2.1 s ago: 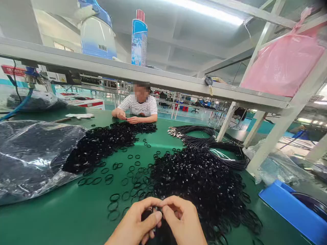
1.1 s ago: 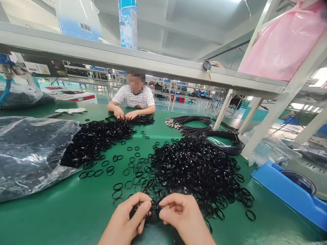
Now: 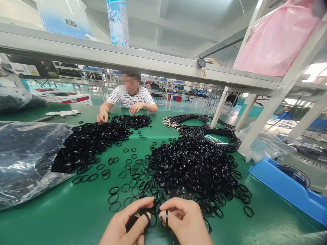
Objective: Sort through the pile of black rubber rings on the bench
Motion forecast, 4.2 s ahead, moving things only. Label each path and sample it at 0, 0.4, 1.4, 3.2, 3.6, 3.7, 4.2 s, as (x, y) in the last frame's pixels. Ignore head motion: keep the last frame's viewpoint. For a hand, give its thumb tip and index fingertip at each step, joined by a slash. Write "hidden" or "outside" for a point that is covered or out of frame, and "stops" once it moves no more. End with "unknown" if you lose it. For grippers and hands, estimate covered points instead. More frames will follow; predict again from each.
bunch of black rubber rings: (137, 220) (138, 219) (149, 213) hidden (156, 229) (155, 222) (151, 220)
black rubber ring: (167, 218) (177, 202) (178, 201) (180, 196) (163, 224) (171, 215) (171, 214)
left hand: (156, 208)/(150, 196) (152, 202)/(153, 217) (165, 198)/(162, 210) unknown
right hand: (163, 214)/(159, 211) (176, 199)/(168, 199) (177, 203)/(172, 202) (182, 195)/(173, 190) (165, 220)/(157, 216) (170, 215)/(159, 214) (170, 208)/(162, 206)

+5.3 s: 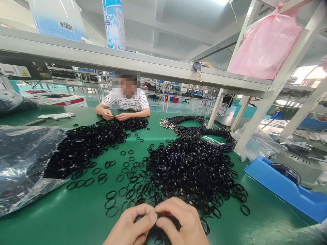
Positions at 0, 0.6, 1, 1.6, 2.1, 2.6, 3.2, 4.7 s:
bunch of black rubber rings: (149, 220) (142, 208) (152, 214) (150, 209) (154, 215) (151, 212) (147, 202) (142, 209)
black rubber ring: hidden hidden hidden (172, 215) (165, 219) (161, 227) (172, 211) (171, 212)
left hand: (151, 194)/(152, 222) (149, 203)/(147, 197) (158, 201)/(158, 213) (153, 198)/(153, 201) (156, 197)/(157, 213) (149, 193)/(152, 213) (150, 194)/(146, 201) (149, 198)/(145, 196)
right hand: (165, 216)/(158, 213) (162, 218)/(155, 222) (161, 220)/(157, 215) (165, 213)/(161, 214) (160, 218)/(156, 212) (160, 218)/(156, 207) (169, 203)/(164, 202) (172, 209)/(164, 211)

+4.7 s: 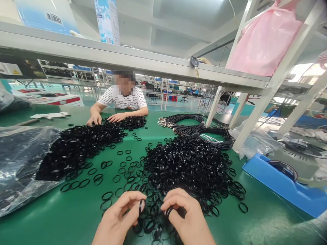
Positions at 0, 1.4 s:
bunch of black rubber rings: (139, 211) (150, 226)
black rubber ring: (169, 212) (164, 226)
left hand: (146, 199)/(142, 197) (158, 210)/(152, 202)
right hand: (170, 210)/(161, 212) (165, 218)/(153, 215)

